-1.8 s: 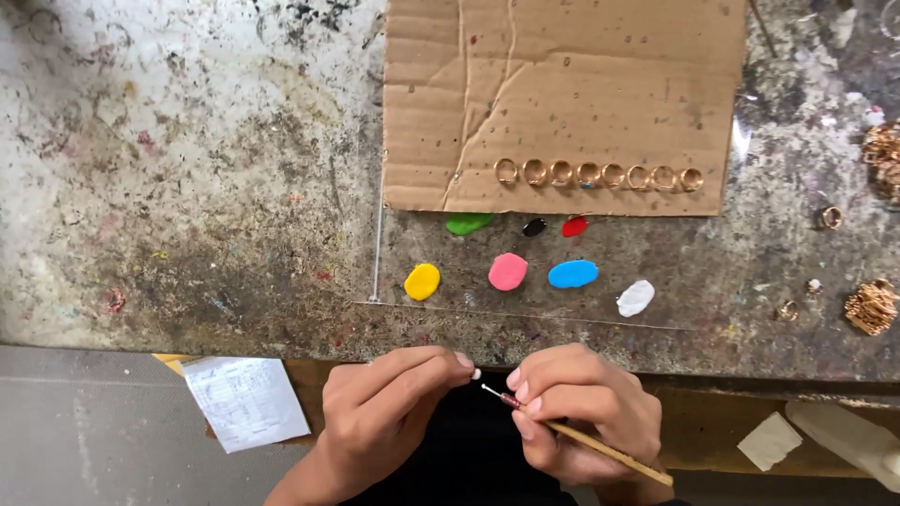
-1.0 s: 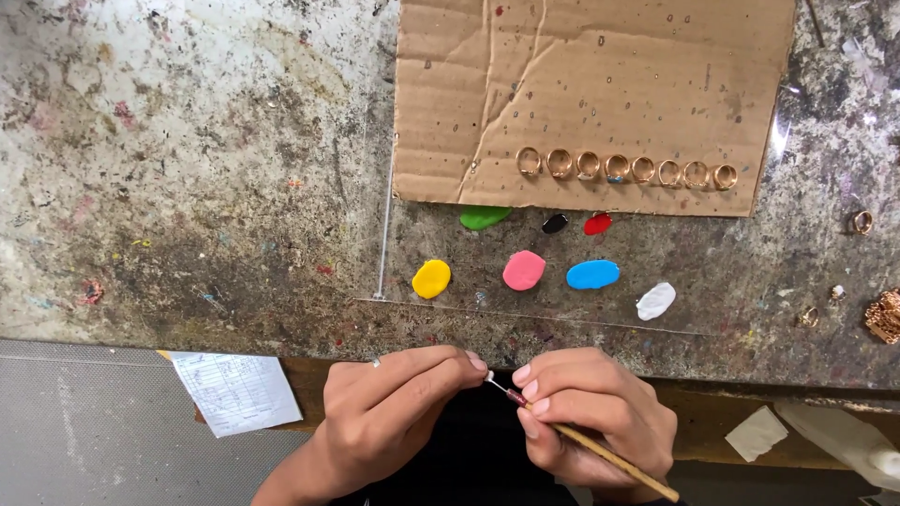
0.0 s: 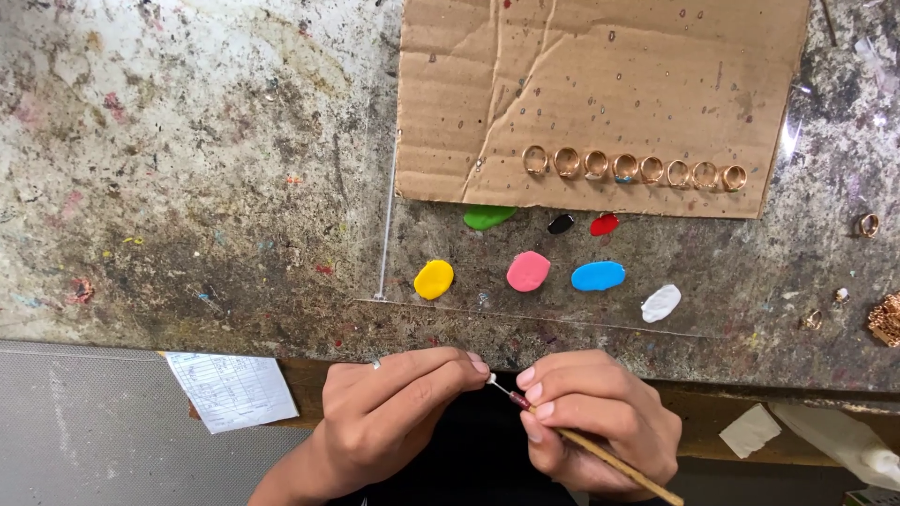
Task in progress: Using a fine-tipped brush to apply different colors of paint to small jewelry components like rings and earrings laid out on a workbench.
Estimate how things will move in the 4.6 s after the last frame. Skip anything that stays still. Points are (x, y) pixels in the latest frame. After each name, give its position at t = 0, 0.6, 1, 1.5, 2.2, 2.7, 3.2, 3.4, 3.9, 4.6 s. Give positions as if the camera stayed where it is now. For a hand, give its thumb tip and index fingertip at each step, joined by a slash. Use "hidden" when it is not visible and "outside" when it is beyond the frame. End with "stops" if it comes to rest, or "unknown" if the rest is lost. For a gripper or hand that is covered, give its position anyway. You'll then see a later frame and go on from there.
fine-tipped brush with wooden handle: (588, 444) (582, 447) (585, 444) (585, 444) (585, 443) (583, 448) (582, 448) (582, 449) (579, 450) (733, 411)
right hand: (529, 414)/(541, 411) (525, 415)/(541, 410) (528, 411)/(541, 410) (528, 413)/(542, 409) (529, 411)/(542, 410) (524, 415)/(539, 413) (525, 417)/(538, 415) (525, 418)/(538, 415) (525, 419)/(539, 417) (687, 348)/(704, 362)

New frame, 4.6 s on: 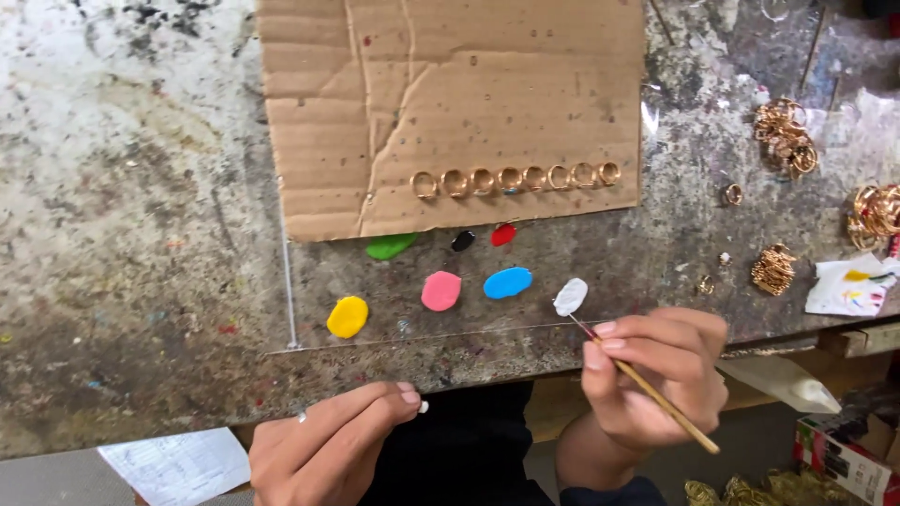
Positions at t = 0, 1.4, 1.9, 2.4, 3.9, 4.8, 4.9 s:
fine-tipped brush with wooden handle: (643, 384) (532, 455) (517, 450) stops
left hand: (388, 400)/(410, 402) (376, 415)/(407, 404) (374, 413)/(407, 401) (372, 415)/(405, 400) stops
right hand: (596, 334)/(614, 344) (477, 436)/(488, 431) (460, 428)/(472, 425) stops

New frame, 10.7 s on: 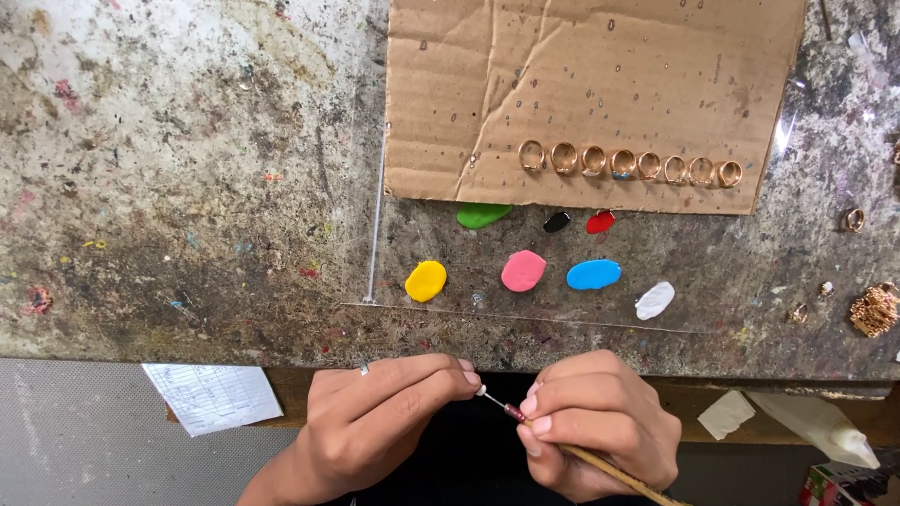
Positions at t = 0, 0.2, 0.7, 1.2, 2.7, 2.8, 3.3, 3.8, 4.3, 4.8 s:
fine-tipped brush with wooden handle: (582, 454) (582, 452) (586, 450) (585, 454) outside outside (743, 467) (708, 435) stops
small gold earring with white charm: (481, 389) (481, 391) (481, 391) (481, 392) (465, 476) (469, 496) (542, 165) (487, 165) (504, 165) (504, 165)
left hand: (440, 387)/(470, 382) (439, 387)/(470, 380) (439, 389)/(470, 381) (439, 389)/(469, 383) (421, 487)/(457, 466) outside/(467, 493) (571, 160)/(577, 151) (506, 146)/(513, 154) (523, 151)/(520, 150) (490, 154)/(539, 153)
right hand: (526, 426)/(539, 421) (527, 426)/(540, 421) (528, 421)/(541, 419) (527, 426)/(541, 423) (669, 505)/(691, 501) (714, 497)/(732, 500) (729, 454)/(735, 450) (702, 429)/(717, 436) stops

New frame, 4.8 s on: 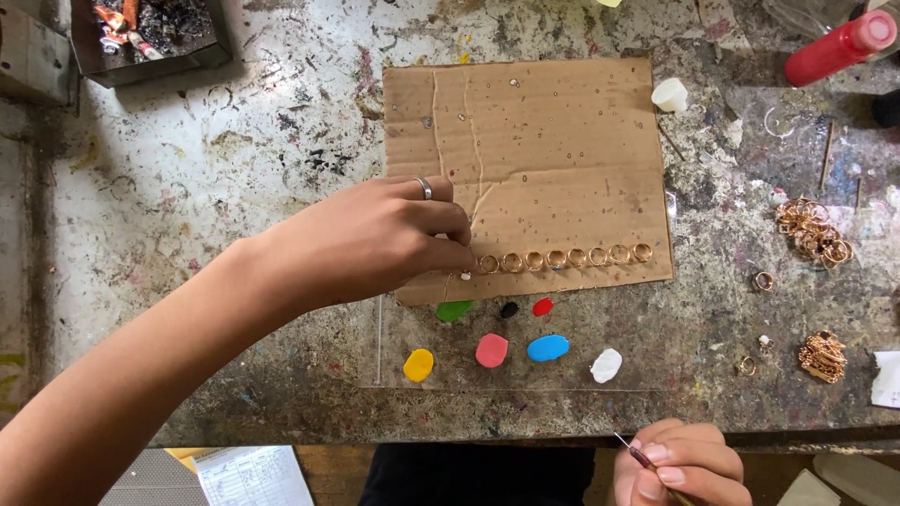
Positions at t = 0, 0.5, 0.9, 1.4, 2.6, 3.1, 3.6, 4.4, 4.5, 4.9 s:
fine-tipped brush with wooden handle: (664, 479) (664, 482) (664, 482) (666, 482) (732, 490) (809, 382) (816, 382) outside outside outside
left hand: (446, 269)/(477, 265) (444, 266)/(474, 265) (449, 270)/(477, 260) (449, 257)/(487, 250) unknown
right hand: (658, 469)/(671, 478) (655, 472)/(674, 480) (654, 473)/(675, 482) (657, 475)/(675, 481) (715, 471)/(693, 451) (775, 354)/(804, 334) (801, 354)/(821, 337) outside outside (554, 502)/(582, 501)

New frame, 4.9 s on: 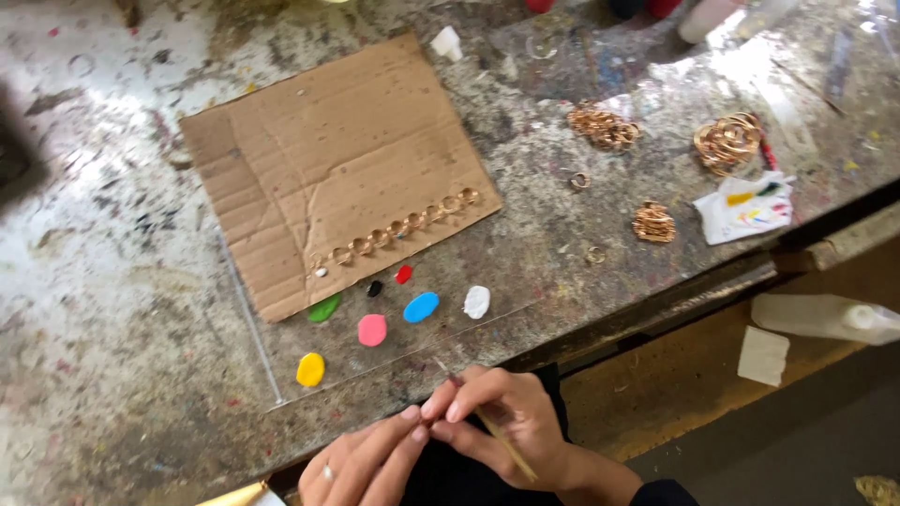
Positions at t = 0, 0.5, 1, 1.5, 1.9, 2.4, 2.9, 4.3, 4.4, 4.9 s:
fine-tipped brush with wooden handle: (487, 420) (462, 405) (457, 409) (455, 405) (449, 418) (486, 429) (430, 435) (429, 433) (457, 431) (518, 356)
small gold earring with white charm: hidden hidden hidden hidden (407, 443) (397, 449) (395, 453) (399, 471) (399, 467) (390, 444)
left hand: (417, 439)/(422, 425) (393, 420)/(395, 418) (387, 444)/(398, 441) (379, 443)/(386, 432) (380, 443)/(381, 433) (371, 452)/(372, 446) (374, 459)/(373, 451) (370, 460)/(378, 456) (369, 457)/(376, 455) (367, 443)/(366, 442)
right hand: (438, 429)/(454, 417) (414, 424)/(431, 399) (413, 437)/(428, 413) (412, 435)/(423, 410) (409, 448)/(420, 421) (455, 429)/(456, 413) (391, 459)/(395, 429) (415, 447)/(410, 436) (440, 450)/(422, 423) (490, 337)/(509, 342)

